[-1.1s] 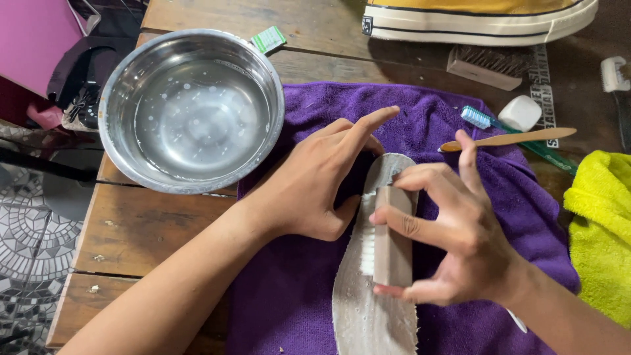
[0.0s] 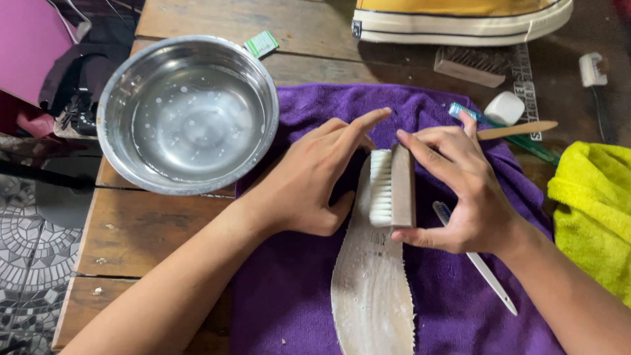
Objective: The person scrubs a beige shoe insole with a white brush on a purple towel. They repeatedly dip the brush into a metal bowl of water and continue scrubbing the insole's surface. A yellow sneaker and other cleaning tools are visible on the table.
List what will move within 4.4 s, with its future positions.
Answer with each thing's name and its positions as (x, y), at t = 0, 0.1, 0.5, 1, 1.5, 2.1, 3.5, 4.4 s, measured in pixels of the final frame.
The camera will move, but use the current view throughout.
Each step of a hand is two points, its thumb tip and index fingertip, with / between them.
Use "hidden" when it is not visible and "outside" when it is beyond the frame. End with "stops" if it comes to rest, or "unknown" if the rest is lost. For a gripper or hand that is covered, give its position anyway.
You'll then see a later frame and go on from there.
wooden brush with white bristles: (393, 187) (393, 188) (393, 186) (391, 175) (383, 182) (394, 171) (415, 194) (468, 140)
left hand: (341, 200)/(388, 114) (343, 201)/(389, 115) (342, 199)/(390, 115) (334, 200)/(387, 114) (341, 196)/(386, 110) (341, 195)/(388, 110) (339, 195)/(391, 137) (375, 167)/(393, 154)
right hand: (393, 238)/(400, 137) (392, 241)/(400, 139) (394, 238)/(401, 141) (379, 226)/(408, 135) (369, 227)/(403, 144) (380, 220)/(410, 139) (407, 239)/(429, 156) (443, 192)/(495, 102)

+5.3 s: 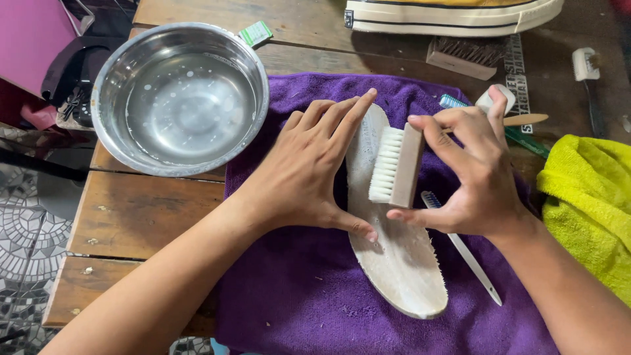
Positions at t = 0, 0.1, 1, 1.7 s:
wooden brush with white bristles: (397, 166) (393, 152) (392, 131) (386, 204)
right hand: (386, 216)/(413, 122) (379, 202)/(408, 112) (393, 169)/(396, 95) (391, 245)/(382, 168)

